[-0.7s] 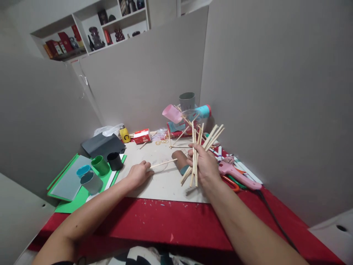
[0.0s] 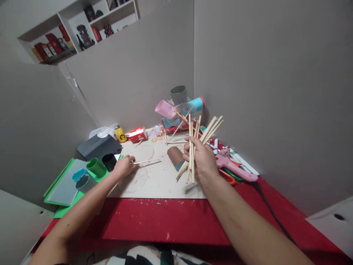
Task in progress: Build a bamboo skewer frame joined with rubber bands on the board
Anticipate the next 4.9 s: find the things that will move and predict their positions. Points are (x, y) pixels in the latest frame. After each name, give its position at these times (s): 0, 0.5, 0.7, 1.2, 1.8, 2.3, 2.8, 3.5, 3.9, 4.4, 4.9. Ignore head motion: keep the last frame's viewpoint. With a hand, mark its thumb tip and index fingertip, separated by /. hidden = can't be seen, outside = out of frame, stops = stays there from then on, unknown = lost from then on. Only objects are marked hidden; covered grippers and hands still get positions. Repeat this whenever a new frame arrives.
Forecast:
bundle of bamboo skewers: (195, 149) (203, 146) (201, 147) (201, 146) (188, 152) (187, 152) (174, 166) (175, 165) (176, 165) (180, 161) (182, 158)
brown cup: (176, 158) (176, 158) (176, 158) (171, 152) (119, 143) (125, 144) (125, 141) stops
yellow rubber bands: (157, 139) (157, 139) (157, 139) (157, 139) (157, 139) (157, 139) (157, 139) (157, 139) (160, 135) (160, 133) (164, 137)
left hand: (138, 165)/(136, 163) (154, 159)/(150, 149) (185, 164)/(177, 140) (175, 158)/(168, 136) (121, 149)/(120, 135) (129, 148)/(127, 136) (140, 137)/(140, 133) (159, 135)/(158, 133) (161, 137)/(160, 136) (163, 134)/(163, 135) unknown
right hand: (188, 137)/(187, 140) (196, 134)/(196, 136) (196, 133)/(196, 135) (194, 134)/(194, 136) (180, 141)/(182, 142) (177, 140)/(179, 142) (163, 154)/(165, 156) (166, 150)/(169, 155) (166, 151)/(170, 155) (172, 146)/(175, 150) (175, 143)/(178, 147)

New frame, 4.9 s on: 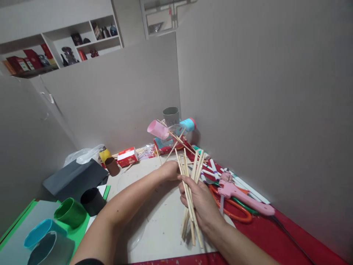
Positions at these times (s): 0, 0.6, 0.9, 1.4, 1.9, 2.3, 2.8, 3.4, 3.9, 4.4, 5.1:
bundle of bamboo skewers: (191, 195) (193, 192) (176, 206) (170, 209) (162, 216) stops
yellow rubber bands: (160, 162) (168, 170) (147, 179) (141, 179) stops
bamboo skewer: hidden hidden hidden hidden hidden hidden hidden hidden (172, 220) (159, 228) (153, 236)
bamboo skewer: hidden hidden hidden hidden hidden hidden hidden hidden (176, 219) (167, 233) (173, 234)
right hand: (180, 175)/(181, 179) (182, 174)/(183, 177) (163, 193)/(167, 198) (165, 198)/(163, 195) (159, 194)/(158, 198) (163, 192)/(164, 195) (172, 182)/(167, 175) (163, 198)/(168, 200) (158, 198)/(169, 200) (148, 205)/(158, 215) (152, 199)/(160, 213)

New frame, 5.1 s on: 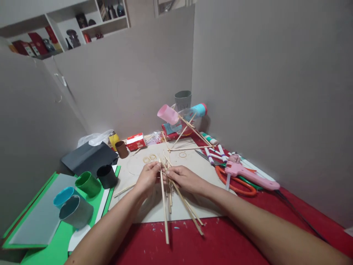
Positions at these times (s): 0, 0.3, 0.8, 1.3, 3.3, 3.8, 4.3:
bamboo skewer: (164, 200) (147, 196) (142, 196) (143, 196) (154, 203) (150, 202) (147, 202)
bamboo skewer: (183, 199) (193, 191) (204, 175) (204, 175) (180, 211) (168, 211) (162, 213)
left hand: (166, 163)/(166, 167) (162, 159)/(164, 159) (160, 158)/(164, 166) (157, 156)/(162, 163) (166, 172)/(167, 173) (164, 170)/(168, 173) (169, 172)/(167, 178)
right hand: (163, 172)/(170, 183) (166, 168)/(177, 176) (173, 166)/(184, 172) (173, 166)/(183, 171) unknown

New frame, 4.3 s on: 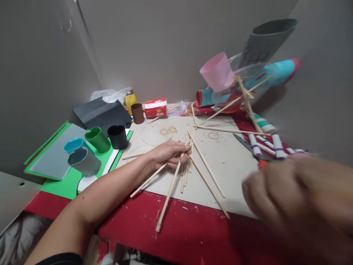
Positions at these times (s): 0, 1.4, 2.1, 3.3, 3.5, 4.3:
bamboo skewer: (157, 172) (159, 184) (160, 191) (158, 185) (155, 178) (164, 192)
bamboo skewer: (172, 188) (174, 200) (175, 205) (176, 199) (170, 194) (179, 213)
left hand: (193, 147)/(189, 154) (206, 160)/(209, 172) (217, 165)/(214, 174) (199, 146)/(194, 150) (195, 146)/(194, 149) (219, 161)/(217, 174)
right hand: (223, 166)/(208, 170) (202, 157)/(199, 157) (203, 160)/(212, 167) (206, 153)/(196, 145) (205, 152)/(191, 143) (215, 166)/(207, 160)

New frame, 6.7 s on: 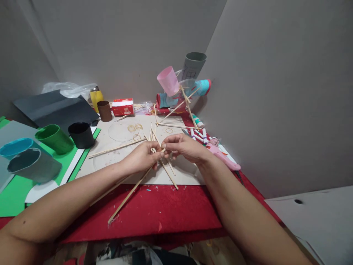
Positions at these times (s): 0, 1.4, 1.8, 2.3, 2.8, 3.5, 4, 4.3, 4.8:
bamboo skewer: (124, 180) (132, 172) (127, 167) (119, 159) (118, 160) (118, 166) (120, 164) (120, 163) (117, 166)
bamboo skewer: (137, 185) (146, 171) (159, 164) (174, 148) (177, 132) (172, 135) stops
left hand: (166, 154)/(165, 158) (152, 134)/(146, 134) (141, 125)/(139, 130) (140, 123)/(139, 128) (138, 123)/(136, 127) (137, 130)/(139, 134) (137, 129)/(141, 133) (135, 128)/(142, 132) (139, 126)/(141, 131)
right hand: (162, 148)/(162, 150) (138, 163)/(145, 167) (148, 147)/(150, 157) (162, 139)/(157, 144) (172, 132)/(165, 126) (166, 128)/(161, 132) (162, 132)/(161, 131) stops

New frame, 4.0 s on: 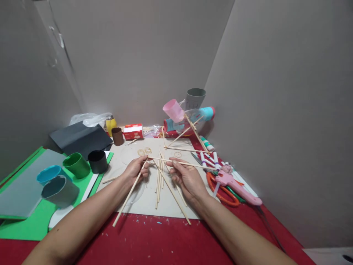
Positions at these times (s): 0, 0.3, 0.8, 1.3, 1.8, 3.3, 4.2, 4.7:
bamboo skewer: (131, 191) (132, 190) (128, 193) (129, 191) (128, 190) (135, 186) (135, 186) (136, 180)
bamboo skewer: (182, 163) (181, 163) (181, 163) (181, 162) (176, 157) (170, 153) (170, 152) (165, 148)
left hand: (147, 156)/(150, 159) (145, 154)/(151, 159) (149, 154)/(151, 157) (148, 153)/(151, 157) (145, 151)/(145, 156) (142, 153)/(147, 156) (144, 154)/(145, 158) (138, 151)/(138, 153)
right hand: (171, 162)/(170, 159) (170, 161)/(170, 161) (171, 159)/(170, 161) (172, 159)/(171, 161) (182, 153)/(180, 155) (195, 148)/(196, 151) (195, 144)/(197, 150) (181, 151)/(182, 156)

